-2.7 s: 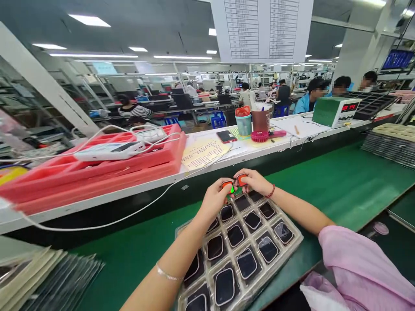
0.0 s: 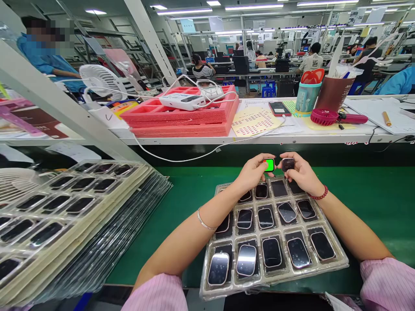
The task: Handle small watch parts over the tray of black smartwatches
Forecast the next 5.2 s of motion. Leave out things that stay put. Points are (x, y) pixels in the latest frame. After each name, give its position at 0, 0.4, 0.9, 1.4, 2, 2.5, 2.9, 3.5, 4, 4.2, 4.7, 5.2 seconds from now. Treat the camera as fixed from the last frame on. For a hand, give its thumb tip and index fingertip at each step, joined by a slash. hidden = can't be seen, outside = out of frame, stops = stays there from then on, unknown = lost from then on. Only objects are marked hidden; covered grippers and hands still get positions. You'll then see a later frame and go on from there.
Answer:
black smartwatch with silver rim: (268, 165) (268, 164) (267, 163) (267, 158) (267, 153) (269, 163) stops
black smartwatch with silver rim: (288, 164) (287, 163) (284, 163) (288, 159) (294, 155) (288, 163) (287, 163) (287, 164) stops
left hand: (269, 166)/(275, 158) (271, 171)/(275, 157) (269, 173)/(274, 158) (274, 171)/(271, 152) (268, 152)/(273, 156) (269, 172)/(274, 159) (270, 173)/(276, 159) (270, 173)/(277, 160) (269, 174)/(277, 160) (271, 172)/(277, 160) stops
right hand: (287, 174)/(281, 158) (287, 174)/(280, 156) (285, 174)/(278, 157) (282, 169)/(284, 149) (297, 151)/(282, 156) (282, 170)/(280, 158) (283, 171)/(280, 158) (283, 171)/(279, 159) (284, 173)/(278, 159) (283, 171)/(279, 159) stops

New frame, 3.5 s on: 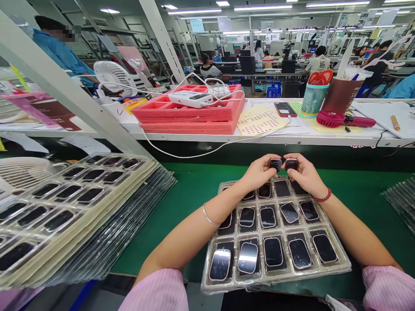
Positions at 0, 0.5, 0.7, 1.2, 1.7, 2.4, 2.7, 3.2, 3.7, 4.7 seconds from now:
black smartwatch with silver rim: (275, 164) (275, 165) (275, 164) (274, 165) (273, 166) (274, 166) (351, 272) (279, 162) (284, 171) (276, 165)
black smartwatch with silver rim: (291, 164) (291, 165) (291, 165) (291, 165) (292, 167) (294, 163) (294, 163) (349, 192) (362, 206) (294, 161)
left hand: (274, 173)/(281, 160) (273, 174)/(281, 160) (275, 172)/(281, 160) (275, 170)/(281, 161) (276, 169)/(281, 162) (274, 182)/(283, 163) (316, 295)/(392, 283) (278, 177)/(288, 158) (280, 183)/(292, 165) (275, 174)/(281, 157)
right hand: (287, 172)/(284, 159) (288, 173)/(283, 160) (287, 172)/(283, 160) (287, 171)/(283, 161) (288, 169)/(283, 162) (291, 170)/(287, 159) (291, 166)/(288, 156) (374, 197)/(334, 175) (395, 214)/(341, 188) (299, 154)/(289, 153)

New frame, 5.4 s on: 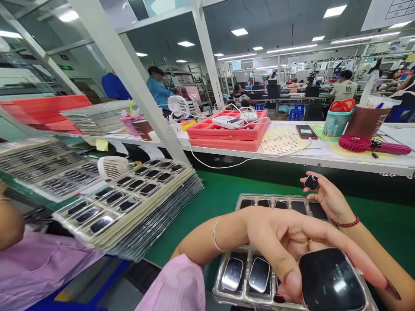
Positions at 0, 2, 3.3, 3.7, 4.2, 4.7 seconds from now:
black smartwatch with silver rim: (332, 281) (280, 182) (289, 177) (293, 181) (296, 184) (297, 186)
black smartwatch with silver rim: (311, 182) (356, 207) (305, 182) (304, 186) stops
left hand: (266, 310)/(368, 298) (283, 191)/(288, 171) (291, 185)/(294, 168) (295, 188)/(293, 167) (299, 191)/(297, 170) (299, 192)/(299, 173)
right hand: (316, 177)/(309, 174) (344, 211)/(338, 186) (305, 190)/(302, 171) (304, 191)/(301, 178) (303, 194)/(299, 181) (303, 195)/(298, 182)

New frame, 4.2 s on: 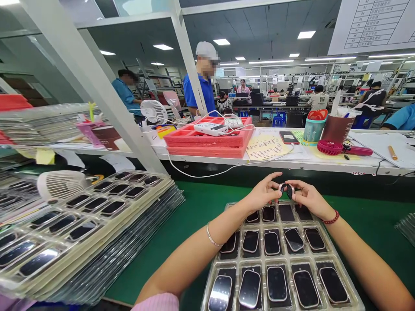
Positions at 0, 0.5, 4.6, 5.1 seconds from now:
black smartwatch with silver rim: (282, 187) (283, 189) (287, 212) (287, 212)
black smartwatch with silver rim: (289, 190) (289, 191) (302, 210) (304, 214)
right hand: (289, 197)/(285, 184) (290, 198)/(284, 186) (304, 217)/(295, 203) (250, 246)/(253, 233)

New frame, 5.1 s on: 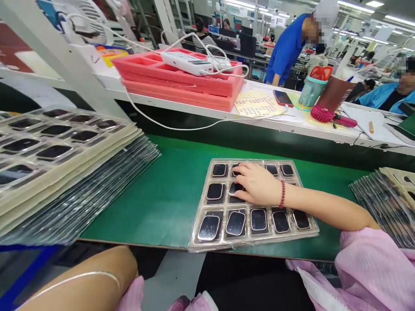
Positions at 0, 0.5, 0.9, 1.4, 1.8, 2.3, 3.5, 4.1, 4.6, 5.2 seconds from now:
black smartwatch with silver rim: (215, 191) (215, 191) (215, 193) (251, 148) (254, 153) (258, 151) (258, 155) (258, 155) (258, 153) (256, 153)
black smartwatch with silver rim: (235, 189) (235, 189) (253, 176) (272, 150) (269, 156) (276, 152) (275, 159) stops
right hand: (234, 195)/(237, 186) (231, 200)/(239, 189) (246, 180)/(251, 172) (274, 151)/(267, 143) (271, 157)/(264, 147) (274, 157)/(270, 147) (271, 159)/(268, 155) (271, 158)/(268, 155) (274, 160)/(270, 148) (272, 163)/(267, 151)

